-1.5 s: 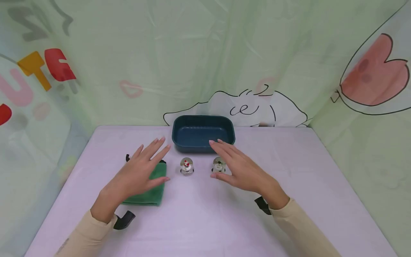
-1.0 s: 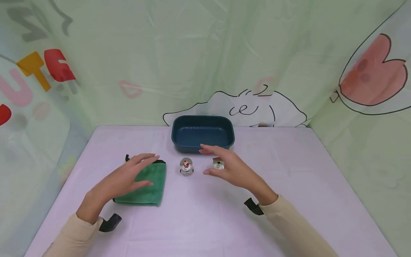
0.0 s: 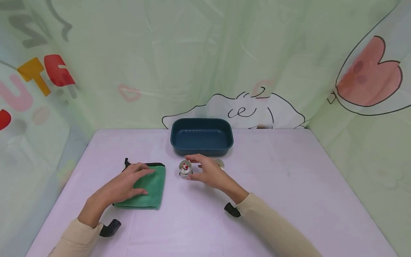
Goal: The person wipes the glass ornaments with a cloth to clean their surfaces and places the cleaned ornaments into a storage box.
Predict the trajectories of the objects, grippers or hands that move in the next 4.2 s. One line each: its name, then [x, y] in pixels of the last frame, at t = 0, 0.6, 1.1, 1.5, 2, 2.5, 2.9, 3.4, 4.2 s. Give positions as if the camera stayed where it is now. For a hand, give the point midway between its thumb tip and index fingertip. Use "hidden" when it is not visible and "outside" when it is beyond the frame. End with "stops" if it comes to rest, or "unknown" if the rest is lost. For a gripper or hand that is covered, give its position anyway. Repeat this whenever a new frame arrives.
green cleaning cloth with black trim: [145, 188] [145, 188] [144, 188] [144, 188] [145, 189] [144, 188] [145, 179] [159, 166] [179, 151]
glass snow globe with red Santa figure: [186, 169] [186, 169] [186, 169] [186, 169] [184, 169] [189, 165] [194, 161] [200, 154] [197, 146]
left hand: [161, 181] [166, 180] [168, 184] [167, 186] [166, 185] [163, 182] [162, 169] [170, 155] [188, 139]
right hand: [196, 168] [194, 167] [193, 167] [193, 169] [191, 169] [195, 165] [202, 161] [206, 155] [205, 147]

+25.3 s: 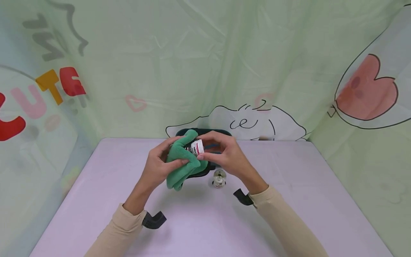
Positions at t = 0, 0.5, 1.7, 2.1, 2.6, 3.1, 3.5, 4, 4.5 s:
right hand: [207, 149] [205, 152] [207, 156] [207, 158] [206, 158] [206, 151] [207, 149] [208, 146] [206, 150]

